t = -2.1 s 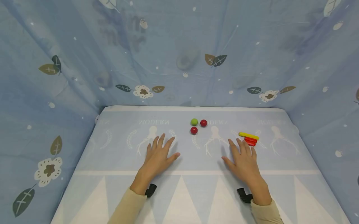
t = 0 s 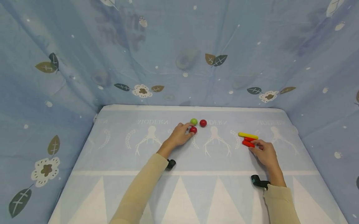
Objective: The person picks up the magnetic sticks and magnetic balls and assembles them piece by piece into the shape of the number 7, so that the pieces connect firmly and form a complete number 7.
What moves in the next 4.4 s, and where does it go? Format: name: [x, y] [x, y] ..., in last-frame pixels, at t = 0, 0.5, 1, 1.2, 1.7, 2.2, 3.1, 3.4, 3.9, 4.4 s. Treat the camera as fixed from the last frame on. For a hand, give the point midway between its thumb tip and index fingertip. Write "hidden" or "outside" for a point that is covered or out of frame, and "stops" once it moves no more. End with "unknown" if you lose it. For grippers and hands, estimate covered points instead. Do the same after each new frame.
red magnetic ball: [194, 130] [193, 130] [186, 132] [179, 132] [166, 135] stops
short red magnetic stick: [248, 144] [249, 145] [238, 142] [231, 138] [212, 134] [193, 133] [175, 137] stops
left hand: [193, 129] [192, 130] [185, 131] [178, 132] [165, 135] [163, 136] stops
right hand: [250, 145] [250, 146] [239, 143] [232, 140] [213, 135] [194, 135] [176, 137] [174, 137] [174, 137] [182, 135]

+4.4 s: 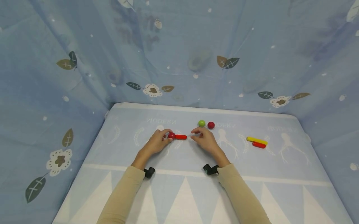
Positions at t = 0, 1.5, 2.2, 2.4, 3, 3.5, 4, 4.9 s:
red magnetic ball: [211, 125] [211, 125] [211, 124] [211, 124] [204, 129] [195, 133] [191, 137] [190, 137]
right hand: [190, 135] [210, 125] [210, 125] [210, 125] [202, 130] [193, 134] [189, 138] [188, 138]

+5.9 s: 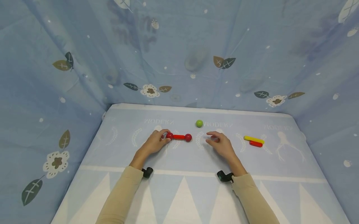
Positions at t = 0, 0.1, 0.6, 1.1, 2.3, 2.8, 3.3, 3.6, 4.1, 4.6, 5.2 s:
short red magnetic stick: [256, 144] [256, 144] [256, 144] [255, 143] [254, 144] [242, 142] [220, 144] [205, 147] [181, 153] [170, 161] [170, 161]
right hand: [205, 137] [209, 138] [229, 140] [252, 141] [255, 145] [242, 143] [221, 146] [205, 149] [181, 155] [170, 161] [169, 162]

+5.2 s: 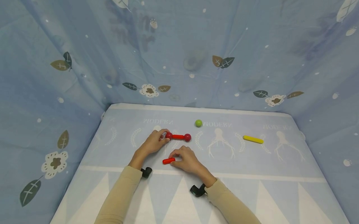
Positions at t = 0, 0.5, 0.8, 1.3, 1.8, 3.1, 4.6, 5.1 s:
long yellow magnetic stick: [253, 139] [253, 139] [253, 139] [253, 139] [253, 139] [253, 139] [248, 135] [237, 136]
right hand: [168, 162] [174, 158] [187, 152] [207, 149] [225, 146] [253, 136] [244, 133] [234, 131]

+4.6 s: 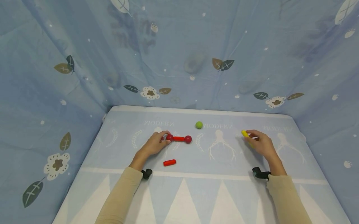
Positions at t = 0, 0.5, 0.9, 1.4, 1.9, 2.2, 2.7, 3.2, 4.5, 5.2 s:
long yellow magnetic stick: [247, 136] [237, 138] [222, 142] [206, 146] [195, 147] [190, 148] [185, 151] stops
left hand: [169, 139] [169, 138] [169, 139] [169, 139] [169, 139] [169, 139] [169, 139] [169, 139] [166, 145] [171, 161]
right hand: [245, 135] [235, 132] [220, 138] [205, 141] [195, 143] [190, 145] [185, 149] stops

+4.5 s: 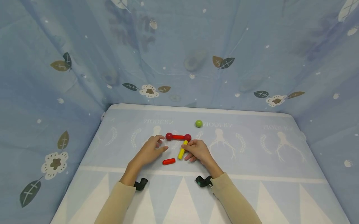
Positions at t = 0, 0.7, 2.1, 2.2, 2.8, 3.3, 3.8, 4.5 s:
short red magnetic stick: [169, 161] [169, 162] [175, 162] [175, 163] [177, 166] [171, 166] stops
left hand: [165, 144] [170, 161] [174, 166] [174, 166] [177, 167] [171, 168] [168, 161] [169, 159]

